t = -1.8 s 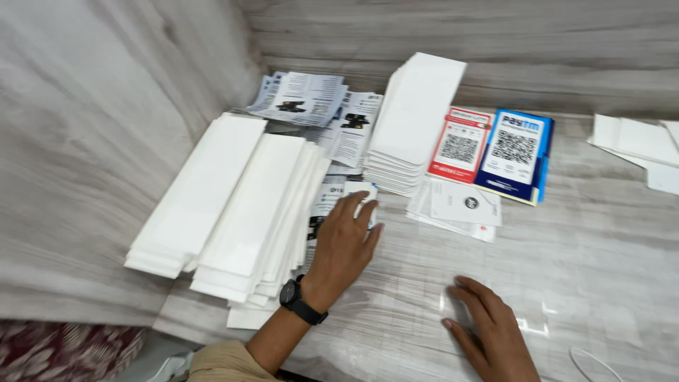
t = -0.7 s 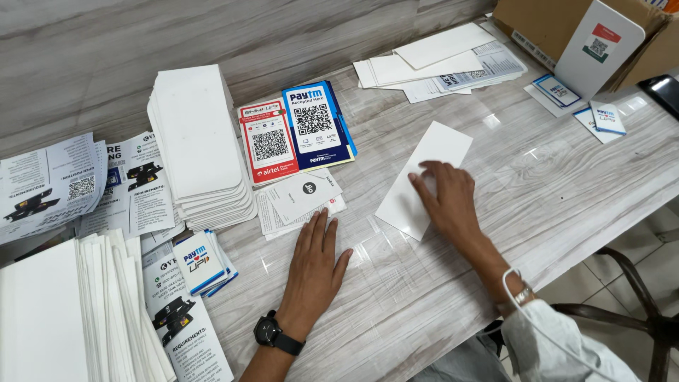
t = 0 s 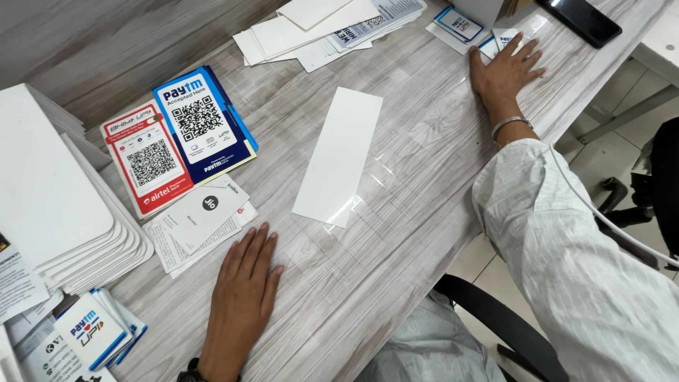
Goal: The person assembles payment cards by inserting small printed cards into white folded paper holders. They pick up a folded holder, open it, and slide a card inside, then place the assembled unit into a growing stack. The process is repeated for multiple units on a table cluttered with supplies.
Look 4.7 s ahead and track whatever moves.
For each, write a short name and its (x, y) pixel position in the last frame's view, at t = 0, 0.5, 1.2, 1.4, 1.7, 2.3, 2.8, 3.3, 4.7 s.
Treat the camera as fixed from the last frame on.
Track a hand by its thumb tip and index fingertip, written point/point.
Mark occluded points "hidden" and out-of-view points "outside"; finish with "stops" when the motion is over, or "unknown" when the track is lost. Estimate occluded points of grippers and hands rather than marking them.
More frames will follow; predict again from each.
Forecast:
long white sheet: (337, 156) (337, 156) (337, 156) (319, 187) (300, 202) (294, 207) (294, 207) (294, 207) (321, 196)
small blue Paytm QR card: (458, 23) (433, 15) (380, 78) (335, 124) (265, 187) (268, 190) (253, 252) (257, 275) (257, 261)
small Paytm UPI card: (508, 40) (370, 94) (354, 107) (315, 144) (252, 191) (249, 196) (249, 196) (249, 196) (278, 196)
small Paytm UPI card: hidden (388, 88) (375, 100) (344, 143) (297, 219) (289, 232) (289, 232) (289, 232) (309, 204)
small Paytm UPI card: (491, 50) (396, 105) (393, 117) (366, 160) (336, 203) (328, 210) stops
small Paytm UPI card: hidden hidden hidden (344, 103) (318, 139) (313, 150) stops
small Paytm UPI card: hidden hidden (397, 50) (377, 84) (374, 101) stops
left hand: (280, 268)/(272, 235) (283, 267)/(274, 236) (283, 268)/(273, 237) (283, 268)/(273, 236) (287, 268)/(270, 238) (290, 270)/(275, 241) (297, 272)/(258, 233) (278, 271)/(273, 260) (265, 269)/(268, 246)
right hand: (471, 51)/(522, 33) (437, 53)/(453, 24) (393, 90)/(403, 77) (355, 129)/(369, 118) (292, 181)/(311, 170) (299, 190)/(293, 154) (304, 226)/(288, 212) (300, 260)/(257, 225) (304, 212)/(286, 185)

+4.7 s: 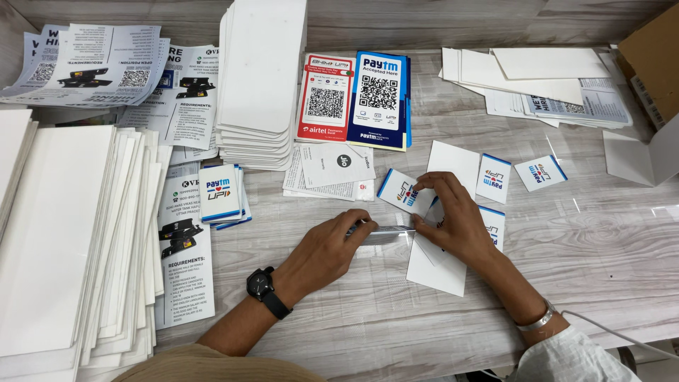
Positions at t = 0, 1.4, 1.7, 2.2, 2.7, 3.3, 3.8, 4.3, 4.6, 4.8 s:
long white sheet: (445, 218) (450, 224) (451, 230) (451, 230) (451, 230) (451, 230) (433, 234) stops
small blue Paytm QR card: (388, 230) (389, 229) (390, 228) (397, 237) (403, 280) hidden hidden hidden hidden hidden
small Paytm UPI card: (404, 192) (442, 215) (451, 212) (430, 220) (403, 260) (394, 238) stops
small Paytm UPI card: (434, 216) (446, 252) stops
small Paytm UPI card: (493, 178) (493, 178) (493, 178) (493, 178) (493, 178) (498, 178) (447, 182) (461, 178) stops
small Paytm UPI card: (541, 173) (541, 173) (541, 173) (541, 173) (541, 173) (541, 173) (541, 173) (541, 173) (526, 169) (504, 166)
left hand: (353, 239)/(371, 224) (357, 236)/(361, 226) (358, 236)/(361, 225) (359, 244)/(371, 232) (365, 259)/(382, 245) (365, 245)/(366, 233) (364, 240)/(364, 228) stops
right hand: (413, 219)/(416, 188) (418, 226)/(427, 181) (430, 236)/(429, 194) (420, 212)/(411, 196) (390, 253)/(380, 224) (446, 186)/(491, 156) (450, 187)/(486, 157) (470, 182)/(500, 159) (471, 182)/(500, 165) (468, 185)/(492, 160)

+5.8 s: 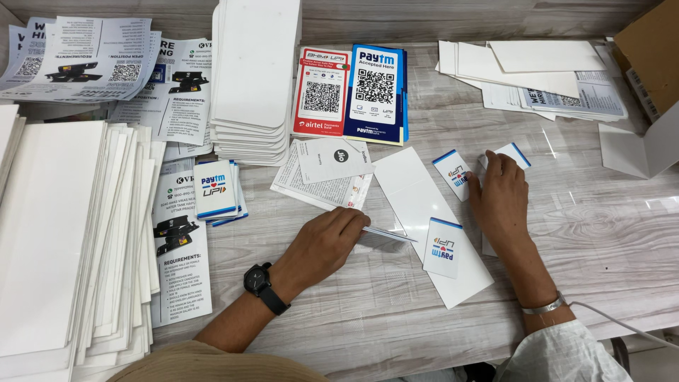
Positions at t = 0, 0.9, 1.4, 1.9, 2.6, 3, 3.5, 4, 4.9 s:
small Paytm UPI card: (455, 174) (451, 173) (454, 176) (408, 210) (388, 226) hidden hidden hidden hidden
small Paytm UPI card: (506, 160) (490, 154) (466, 160) stops
right hand: (468, 175)/(489, 152) (444, 182)/(474, 152) (444, 183)/(460, 154) (423, 209)/(410, 195) (403, 237)/(389, 224) (401, 229)/(389, 217) (403, 220)/(395, 214) (405, 216)/(399, 200) (403, 219)/(397, 199)

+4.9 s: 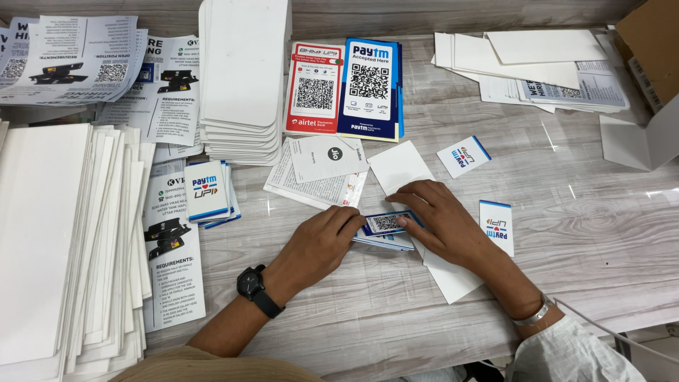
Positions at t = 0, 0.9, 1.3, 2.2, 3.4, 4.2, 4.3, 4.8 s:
small blue Paytm QR card: (389, 222) (389, 199) (389, 199) (389, 199) (386, 201) (390, 198) stops
small Paytm UPI card: (464, 156) (444, 167) (452, 177) (455, 171) hidden hidden hidden hidden
right hand: (398, 219)/(392, 198) (429, 181)/(455, 146) (427, 182)/(446, 156) (448, 173)/(459, 145) (401, 208)/(394, 191) (395, 215)/(395, 176) stops

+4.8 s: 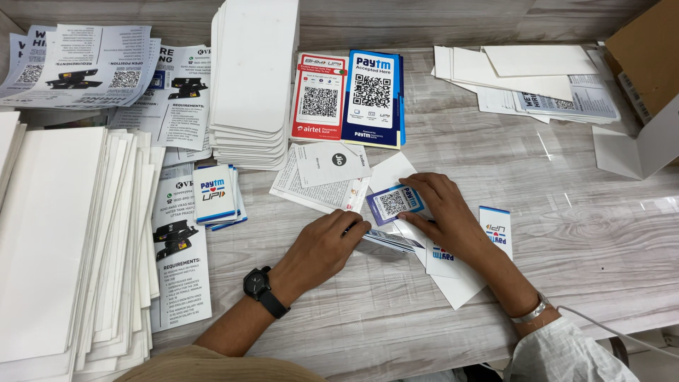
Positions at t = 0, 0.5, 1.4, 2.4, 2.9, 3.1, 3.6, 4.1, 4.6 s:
small blue Paytm QR card: (395, 203) (396, 203) (391, 217) (379, 224) hidden hidden hidden hidden hidden
small Paytm UPI card: (389, 241) (389, 241) (385, 239) (378, 229) (374, 227) (376, 226) (374, 225) hidden hidden
small Paytm UPI card: (495, 232) (495, 232) (495, 232) (495, 232) (495, 232) (495, 230) (488, 228) (365, 224) (367, 226)
left hand: (353, 240)/(366, 227) (355, 239)/(365, 227) (358, 238)/(362, 216) (354, 232)/(355, 210) stops
right hand: (399, 218)/(402, 182) (399, 219)/(401, 186) (409, 211)/(400, 206) (396, 248)/(380, 219) (432, 218)/(450, 185) (467, 241)/(514, 216) (487, 231)/(508, 212) (381, 238)/(376, 223) (379, 237)/(383, 216)

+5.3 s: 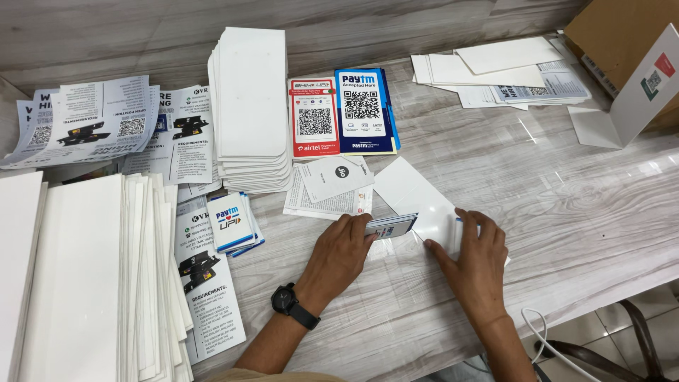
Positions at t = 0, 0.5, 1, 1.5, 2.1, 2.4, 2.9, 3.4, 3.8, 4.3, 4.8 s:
small Paytm UPI card: (462, 237) (472, 246) (456, 236) (396, 227) (394, 225) (390, 227) (388, 228) (390, 228) (389, 228) (398, 222) (391, 232)
left hand: (375, 238)/(368, 221) (374, 237)/(367, 219) (374, 238)/(366, 220) (373, 240)/(369, 219) (376, 237)/(370, 219) (377, 239)/(370, 221) (369, 242)/(371, 221) (368, 242)/(370, 219) (368, 240)/(368, 214) (382, 247)/(378, 207) (371, 243)/(374, 211)
right hand: (430, 244)/(460, 212) (456, 243)/(476, 216) (438, 247)/(454, 202) (386, 245)/(383, 202) (388, 237)/(400, 192) (384, 242)/(404, 194) (394, 241)/(394, 197) (392, 240)/(396, 197) (393, 237)/(397, 198) (397, 234)/(396, 214) (393, 242)/(398, 209)

